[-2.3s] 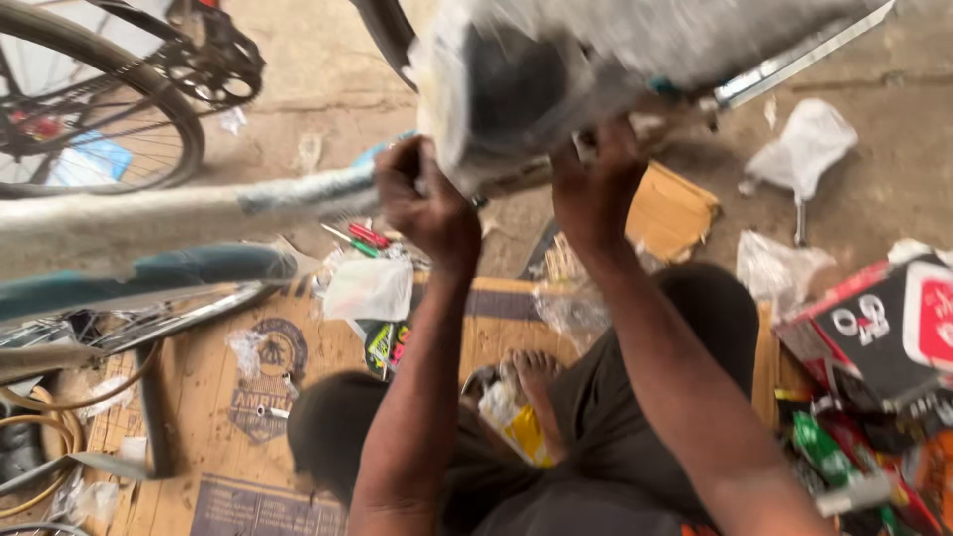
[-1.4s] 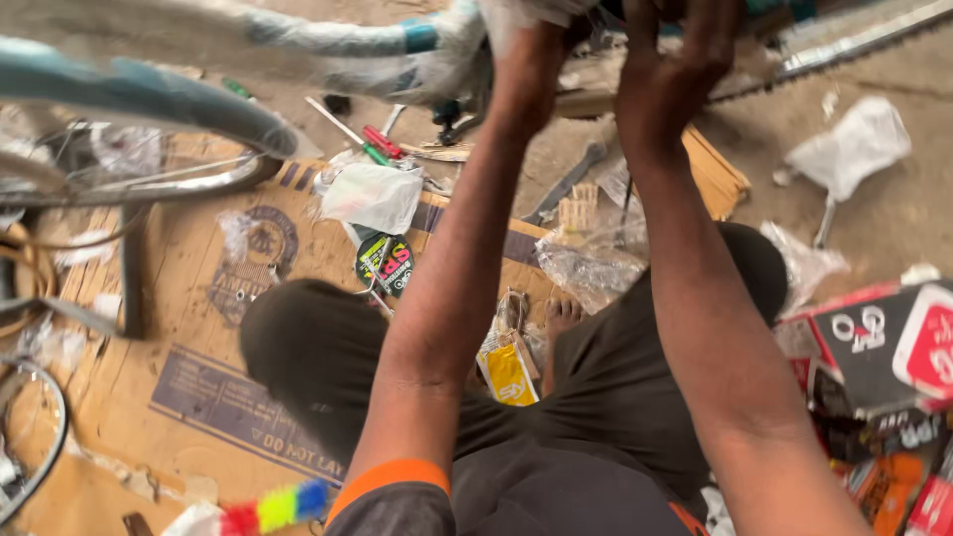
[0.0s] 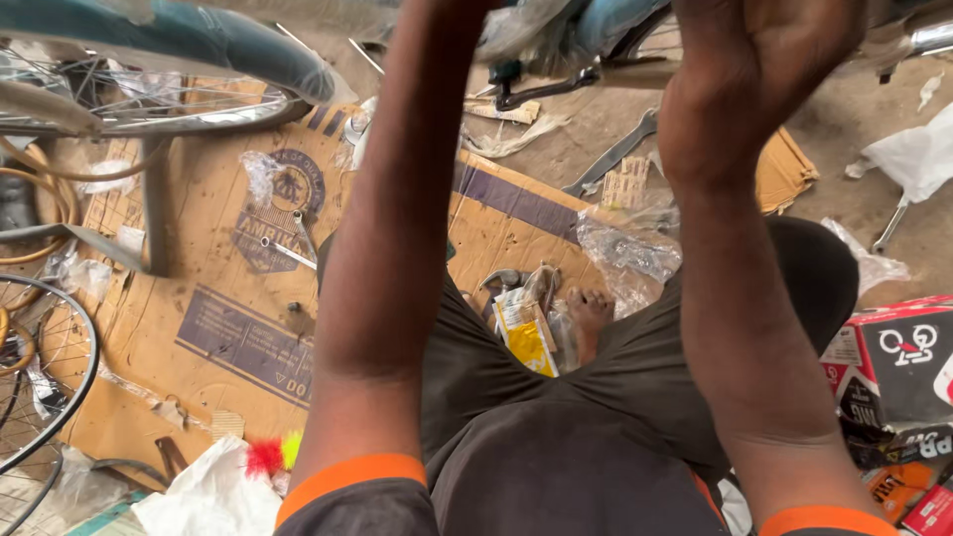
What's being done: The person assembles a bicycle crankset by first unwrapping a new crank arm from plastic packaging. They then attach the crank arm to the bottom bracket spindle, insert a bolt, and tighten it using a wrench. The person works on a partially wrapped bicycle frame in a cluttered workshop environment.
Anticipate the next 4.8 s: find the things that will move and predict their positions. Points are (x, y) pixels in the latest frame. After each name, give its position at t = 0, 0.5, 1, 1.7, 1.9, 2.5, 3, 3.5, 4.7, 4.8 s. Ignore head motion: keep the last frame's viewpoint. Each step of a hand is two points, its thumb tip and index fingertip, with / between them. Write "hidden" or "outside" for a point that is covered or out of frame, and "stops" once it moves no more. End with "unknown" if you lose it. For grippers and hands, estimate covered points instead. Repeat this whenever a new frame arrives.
black pedal with orange reflectors: hidden hidden hidden hidden hidden outside outside outside (509, 205) (511, 204)
clear plastic pedal bag: hidden hidden hidden hidden hidden outside outside outside (495, 187) (499, 187)
large metal scissors: hidden hidden hidden hidden hidden (610, 259) (668, 33) outside hidden hidden
right hand: (657, 3)/outside (521, 238)/(508, 226) (499, 243)/(503, 235) (513, 122)/(521, 111) (508, 126)/(516, 112) (631, 301)/(610, 270) (623, 226)/(666, 126) (617, 157)/(676, 8) (529, 171)/(537, 172) (545, 159)/(550, 163)

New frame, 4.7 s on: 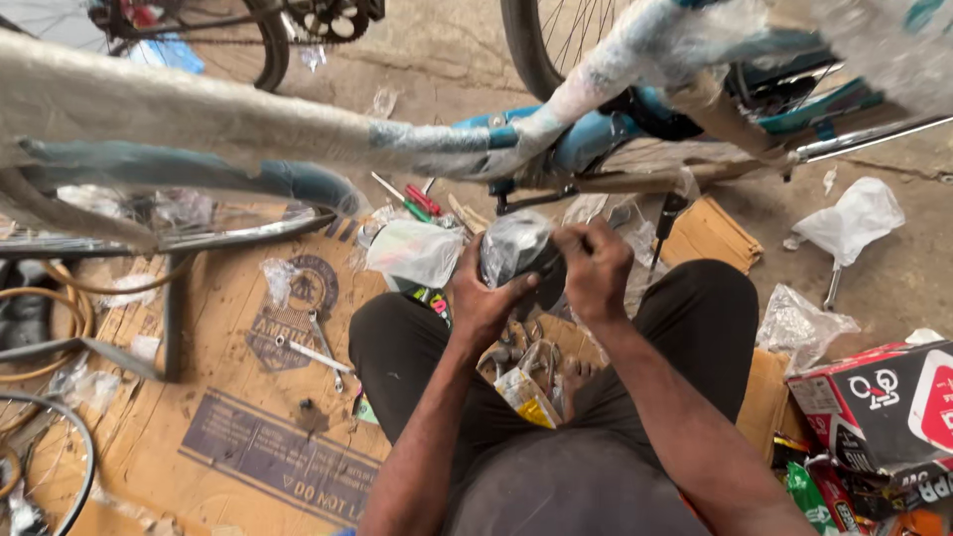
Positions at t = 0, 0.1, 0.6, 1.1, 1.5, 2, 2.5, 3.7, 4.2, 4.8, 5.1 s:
black pedal with orange reflectors: (532, 265) (531, 264) (509, 291) (574, 275) (599, 282) (599, 279) (601, 272) (542, 269) (582, 240) stops
black pedal with orange reflectors: hidden hidden hidden hidden (564, 281) (568, 277) (569, 271) (578, 285) (554, 240) (524, 259) (524, 259)
clear plastic pedal bag: (518, 250) (519, 250) (497, 291) (547, 287) (360, 214) hidden hidden hidden hidden hidden hidden
left hand: (540, 279)/(492, 231) (543, 292)/(504, 244) (473, 273)/(488, 269) (521, 305)/(522, 289) (406, 294)/(406, 270) (606, 333)/(548, 263) (611, 326)/(561, 256) (545, 283)/(536, 248) (562, 209)/(564, 199) (569, 191)/(590, 185) (559, 188)/(594, 179)
right hand: (554, 236)/(559, 236) (560, 224)/(563, 228) (549, 292)/(541, 277) (589, 259)/(581, 247) (632, 252)/(592, 250) (603, 276)/(569, 271) (626, 263)/(577, 262) (585, 274)/(571, 274) (585, 256)/(589, 221) (589, 244)/(595, 216) (588, 240)/(597, 210)

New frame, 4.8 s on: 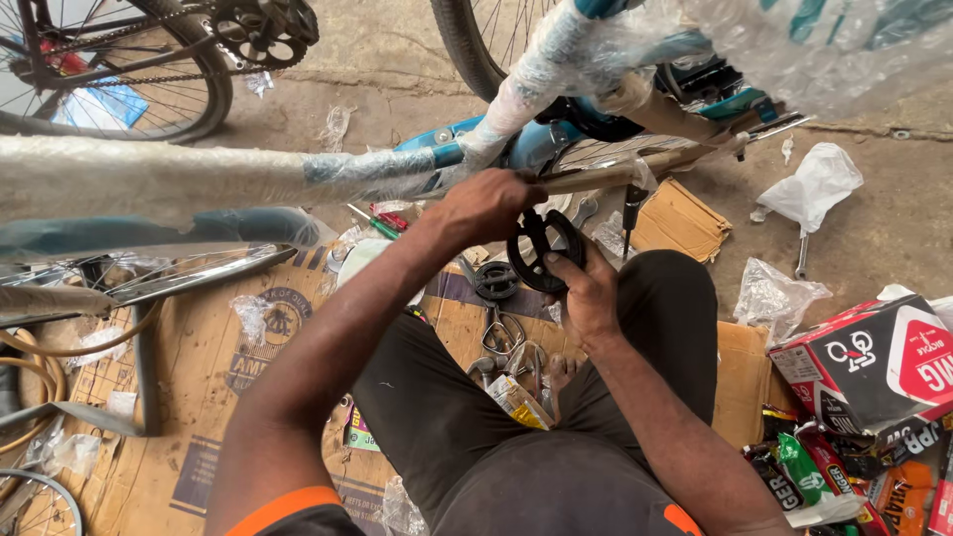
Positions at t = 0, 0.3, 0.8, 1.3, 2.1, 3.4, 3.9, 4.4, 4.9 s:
left hand: (524, 210)/(544, 202) (515, 208)/(547, 195) (524, 203)/(531, 209) (532, 201)/(531, 203) (516, 209)/(532, 175) (535, 239)/(506, 198) (547, 248)/(521, 195) (540, 233)/(516, 189) (540, 231)/(515, 192)
right hand: (549, 261)/(552, 232) (547, 258)/(554, 226) (546, 252)/(553, 223) (533, 251)/(550, 220) (535, 253)/(557, 217) (545, 200)/(538, 191) (544, 237)/(528, 234) (549, 228)/(529, 223) (555, 228)/(539, 222)

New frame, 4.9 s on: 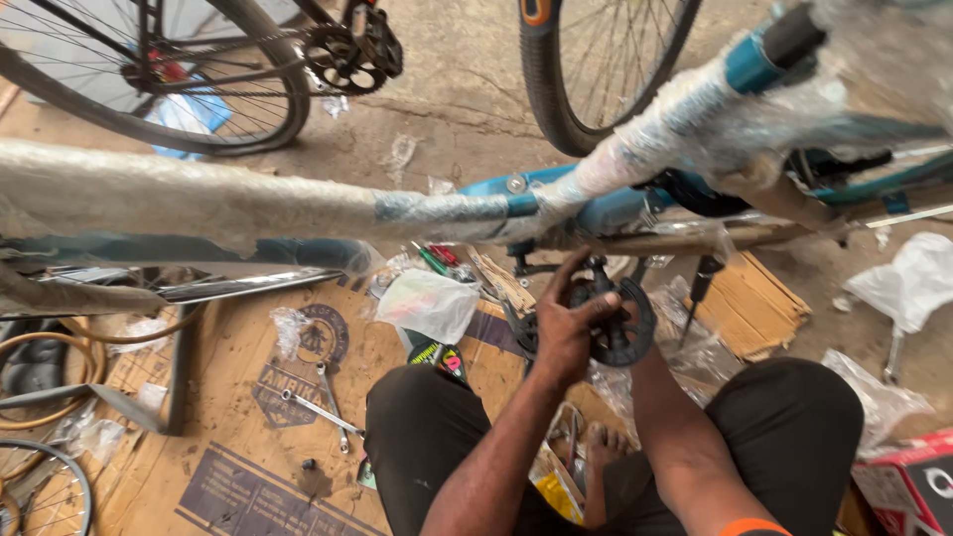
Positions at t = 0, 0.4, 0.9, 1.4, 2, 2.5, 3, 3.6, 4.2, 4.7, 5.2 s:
long flat steel wrench: (636, 277) (646, 282) (691, 294) (757, 311) (685, 277) (531, 318) (713, 303) (672, 283) (426, 342) (707, 282) (499, 326)
left hand: (614, 299)/(588, 249) (613, 298)/(593, 250) (613, 306)/(592, 254) (612, 313)/(590, 256) (609, 305)/(590, 254) (605, 307)/(590, 260) (595, 297)/(590, 259) (607, 307)/(592, 259) (605, 308)/(590, 265) (610, 307)/(594, 257) (600, 307)/(588, 260)
right hand: (616, 282)/(599, 272) (621, 280)/(613, 269) (604, 320)/(604, 317) (829, 292)/(788, 288) (761, 249)/(717, 257) (556, 314)/(553, 298) (644, 306)/(636, 293) (715, 264)/(692, 266) (480, 316)/(477, 313) (756, 266)/(719, 265) (526, 314)/(533, 306)

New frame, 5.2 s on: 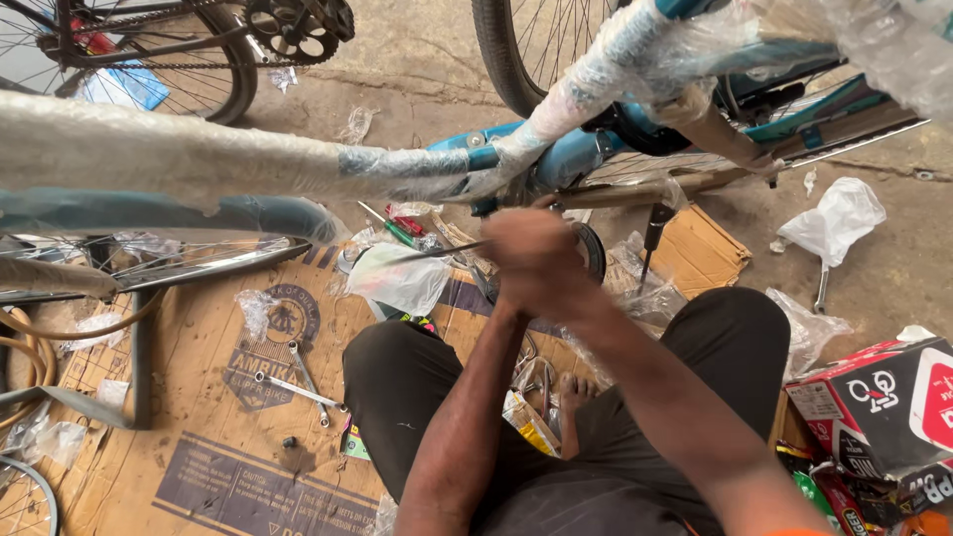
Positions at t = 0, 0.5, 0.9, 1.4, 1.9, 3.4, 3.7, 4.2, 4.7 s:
black pedal with orange reflectors: (585, 256) (569, 251) (565, 255) (602, 263) (422, 280) (439, 285) (512, 278) (408, 279) (481, 268)
long flat steel wrench: (469, 247) (712, 181) (623, 211) (662, 203) (510, 229) (481, 271) (607, 226) (477, 242) (494, 240)
black bicycle crank arm: (511, 220) (511, 220) (511, 220) (543, 230) (469, 228) (472, 242) (493, 220) (458, 225) (464, 244)
left hand: (563, 242)/(550, 202) (560, 239)/(535, 205) (571, 253)/(562, 243) (607, 260)/(589, 252) (431, 273)/(413, 272) (464, 286)/(448, 274) (516, 277)/(509, 267) (426, 276)/(420, 268) (475, 281)/(464, 277)
right hand: (495, 249)/(501, 240) (707, 187)/(694, 183) (672, 199)/(647, 198) (633, 201)/(638, 204) (561, 215)/(554, 203) (463, 280)/(459, 266) (632, 231)/(632, 216) (486, 255)/(482, 248) (437, 290)/(434, 275)

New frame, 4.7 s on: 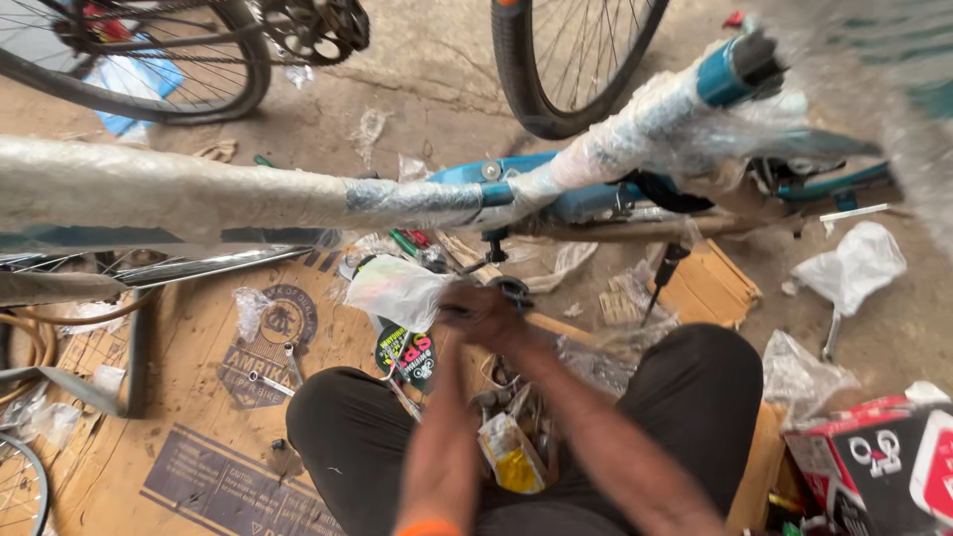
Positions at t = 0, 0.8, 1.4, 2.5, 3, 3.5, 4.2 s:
black pedal with orange reflectors: (490, 295) (624, 295) (587, 293) (408, 320) (566, 310) (580, 306) hidden
long flat steel wrench: (504, 278) (530, 275) (512, 278) (531, 282) (708, 306) (753, 271) hidden
black bicycle crank arm: (476, 266) (562, 256) (540, 258) (455, 275) (531, 270) (535, 263) hidden
left hand: (484, 302)/(474, 296) (634, 291)/(624, 275) (590, 291)/(573, 283) (412, 312)/(409, 306) (570, 302)/(564, 290) (589, 299)/(577, 281) (579, 284)/(572, 267)
right hand: (440, 318)/(439, 302) (442, 294)/(448, 296) (436, 290)/(443, 284) (627, 259)/(600, 268) (858, 300)/(818, 286) (875, 245)/(796, 237) (502, 287)/(487, 259)

